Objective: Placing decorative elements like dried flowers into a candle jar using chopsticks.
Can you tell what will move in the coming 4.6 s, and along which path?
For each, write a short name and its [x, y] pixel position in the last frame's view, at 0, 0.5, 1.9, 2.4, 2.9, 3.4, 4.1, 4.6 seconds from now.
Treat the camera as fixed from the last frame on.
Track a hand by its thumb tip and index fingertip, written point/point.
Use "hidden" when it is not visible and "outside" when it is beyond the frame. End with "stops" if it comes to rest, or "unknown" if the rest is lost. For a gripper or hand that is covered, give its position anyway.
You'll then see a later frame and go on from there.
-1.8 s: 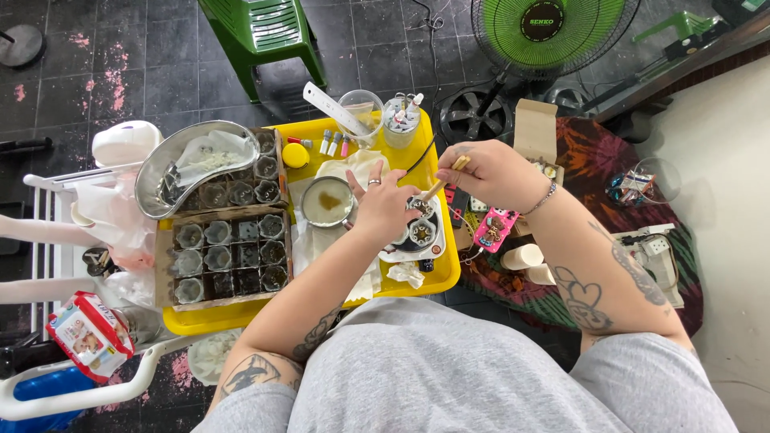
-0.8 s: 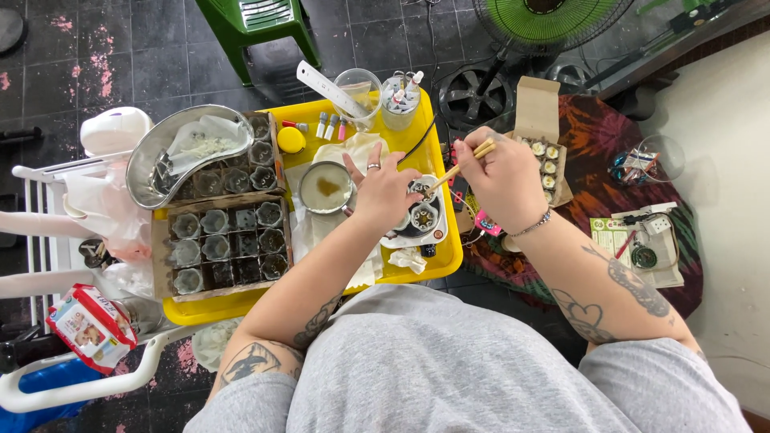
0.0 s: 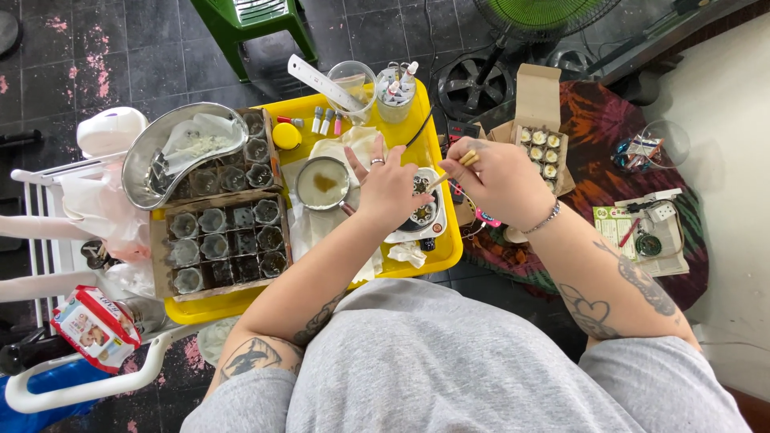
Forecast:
wooden chopsticks: [449, 173] [446, 170] [447, 190] [437, 203] [428, 214] [414, 233] [423, 249] [420, 261]
small faceted glass candle jar: [422, 184] [423, 183] [381, 191] [361, 217] [362, 230] [357, 232] [348, 216] [348, 201]
left hand: [430, 203]/[415, 178] [430, 199]/[405, 185] [390, 207]/[370, 175] [378, 228]/[354, 200] [373, 245]/[357, 217] [369, 249]/[355, 216] [352, 229]/[344, 195] [350, 215]/[334, 185]
right hand: [444, 164]/[452, 165] [440, 155]/[448, 157] [460, 183]/[456, 187] [454, 196]/[448, 198] [437, 212]/[436, 210] [420, 240]/[422, 237] [439, 261]/[442, 257] [434, 285]/[434, 278]

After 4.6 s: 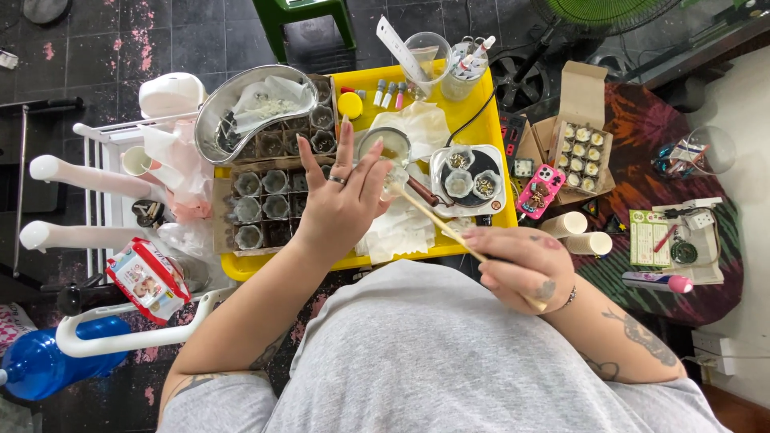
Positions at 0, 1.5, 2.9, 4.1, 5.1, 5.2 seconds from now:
wooden chopsticks: [467, 245] [482, 229] [470, 228] [478, 192] [467, 199] [467, 201]
right hand: [479, 272]/[482, 263] [504, 240]/[504, 238] [478, 238]/[479, 234] [512, 182]/[507, 187] [486, 190]/[489, 199] [490, 195]/[490, 202]

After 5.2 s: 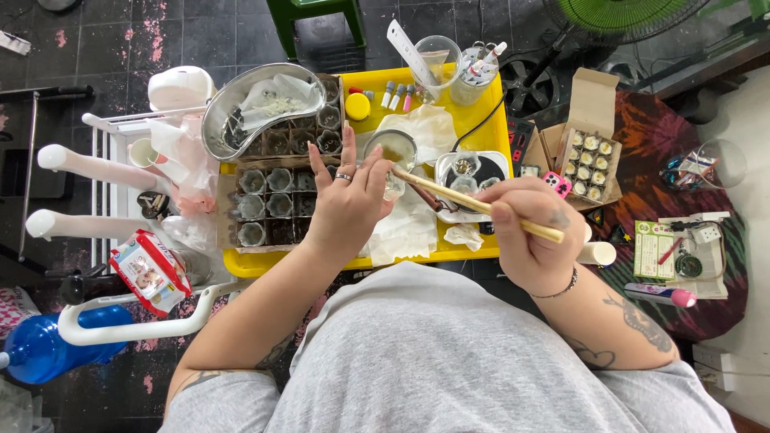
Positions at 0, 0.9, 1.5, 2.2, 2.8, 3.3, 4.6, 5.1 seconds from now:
wooden chopsticks: [476, 204] [443, 224] [444, 231] [451, 223] [444, 232] [448, 221] [448, 227] [456, 228]
small faceted glass candle jar: [392, 184] [401, 229] [403, 230] [394, 231] hidden hidden [388, 201] [387, 199]
left hand: [392, 200]/[382, 166] [406, 243]/[397, 217] [414, 241]/[402, 215] [396, 249]/[398, 221] [381, 249]/[380, 222] [374, 244]/[371, 215] [397, 215]/[376, 195] [394, 208]/[376, 192]
right hand: [499, 199]/[499, 206] [445, 226]/[447, 222] [446, 238]/[445, 235] [464, 231]/[463, 229] [460, 240]/[460, 238] [468, 222]/[466, 226] [455, 237]/[457, 233] [462, 241]/[465, 235]

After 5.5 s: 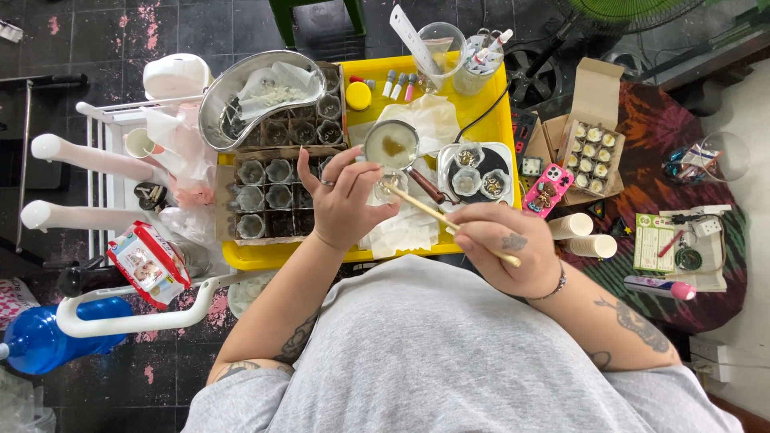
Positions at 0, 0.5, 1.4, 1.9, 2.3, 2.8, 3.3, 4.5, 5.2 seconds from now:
wooden chopsticks: [454, 225] [451, 235] [466, 235] [478, 219] [495, 196] [479, 174] [453, 148] [456, 149] [447, 157]
small faceted glass candle jar: [390, 186] [390, 182] [391, 181] [395, 193] [400, 200] [387, 178] [402, 144] stops
left hand: [400, 194]/[377, 180] [405, 199]/[376, 175] [399, 184]/[376, 172] [408, 197]/[384, 180] [413, 209]/[388, 189] [402, 193]/[386, 166] [382, 156]/[386, 132] [373, 138]/[385, 124] [374, 136]/[383, 124]
right hand: [458, 236]/[462, 231] [452, 252]/[453, 242] [474, 249]/[479, 244] [498, 218]/[499, 222] [536, 182]/[524, 185] [515, 162]/[504, 169] [469, 140]/[461, 144] [468, 143]/[460, 147] [457, 151]/[455, 156]

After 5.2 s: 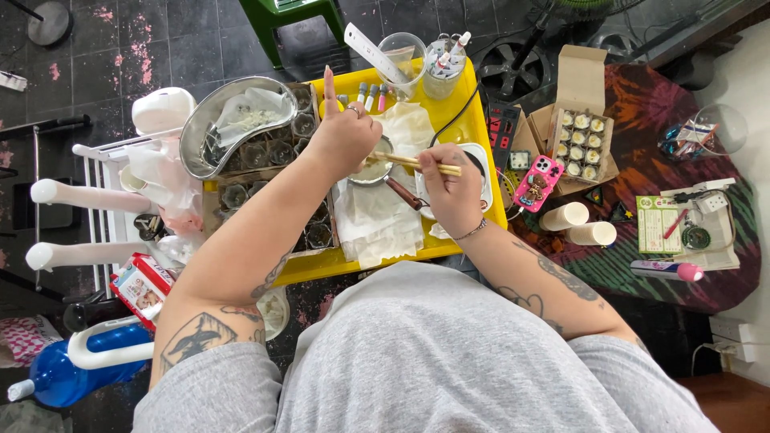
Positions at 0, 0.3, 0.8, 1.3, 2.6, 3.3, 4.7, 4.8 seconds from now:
wooden chopsticks: [416, 162] [415, 162] [404, 166] [433, 166] [437, 182] [434, 179] [439, 172] [441, 169]
small faceted glass candle jar: [379, 148] [377, 153] [376, 159] [360, 166] [278, 196] [275, 203] stops
left hand: [351, 147]/[357, 135] [349, 148]/[355, 138] [346, 157]/[353, 144] [365, 179]/[359, 149] [319, 193]/[302, 170] [321, 199]/[290, 173] [303, 200]/[284, 185] [293, 195]/[276, 185]
right hand: [425, 155]/[425, 160] [425, 155]/[426, 160] [410, 159]/[414, 161] [446, 159]/[445, 166] [454, 179]/[450, 182] [452, 175]/[446, 178] [459, 169]/[453, 171] [460, 165]/[454, 167]

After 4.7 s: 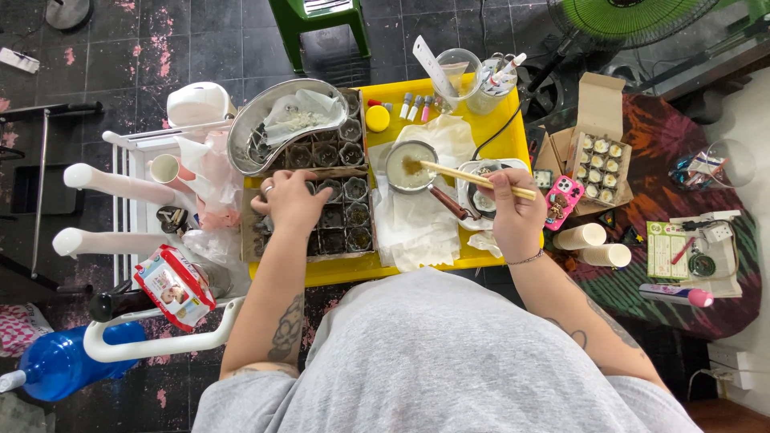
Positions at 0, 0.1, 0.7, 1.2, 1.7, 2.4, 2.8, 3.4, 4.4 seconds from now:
wooden chopsticks: [478, 179] [480, 177] [576, 165] [574, 201] [564, 201] [565, 206] [568, 203] [478, 243] [488, 248]
small faceted glass candle jar: [493, 177] [493, 177] [493, 177] [493, 177] [471, 188] [466, 183] [463, 173] [428, 189] [426, 185]
left hand: [331, 197]/[313, 181] [323, 191]/[306, 180] [368, 189]/[358, 176] [389, 155]/[430, 166] [435, 200]/[463, 173] [437, 195]/[460, 178] [445, 197]/[451, 166] [430, 197]/[409, 184] [433, 194]/[404, 185]
right hand: [499, 178]/[492, 179] [500, 174]/[493, 176] [637, 163]/[621, 164] [634, 199]/[616, 200] [615, 197]/[597, 200] [617, 204]/[598, 206] [632, 208]/[611, 207] [480, 273]/[481, 260] [494, 261]/[498, 256]

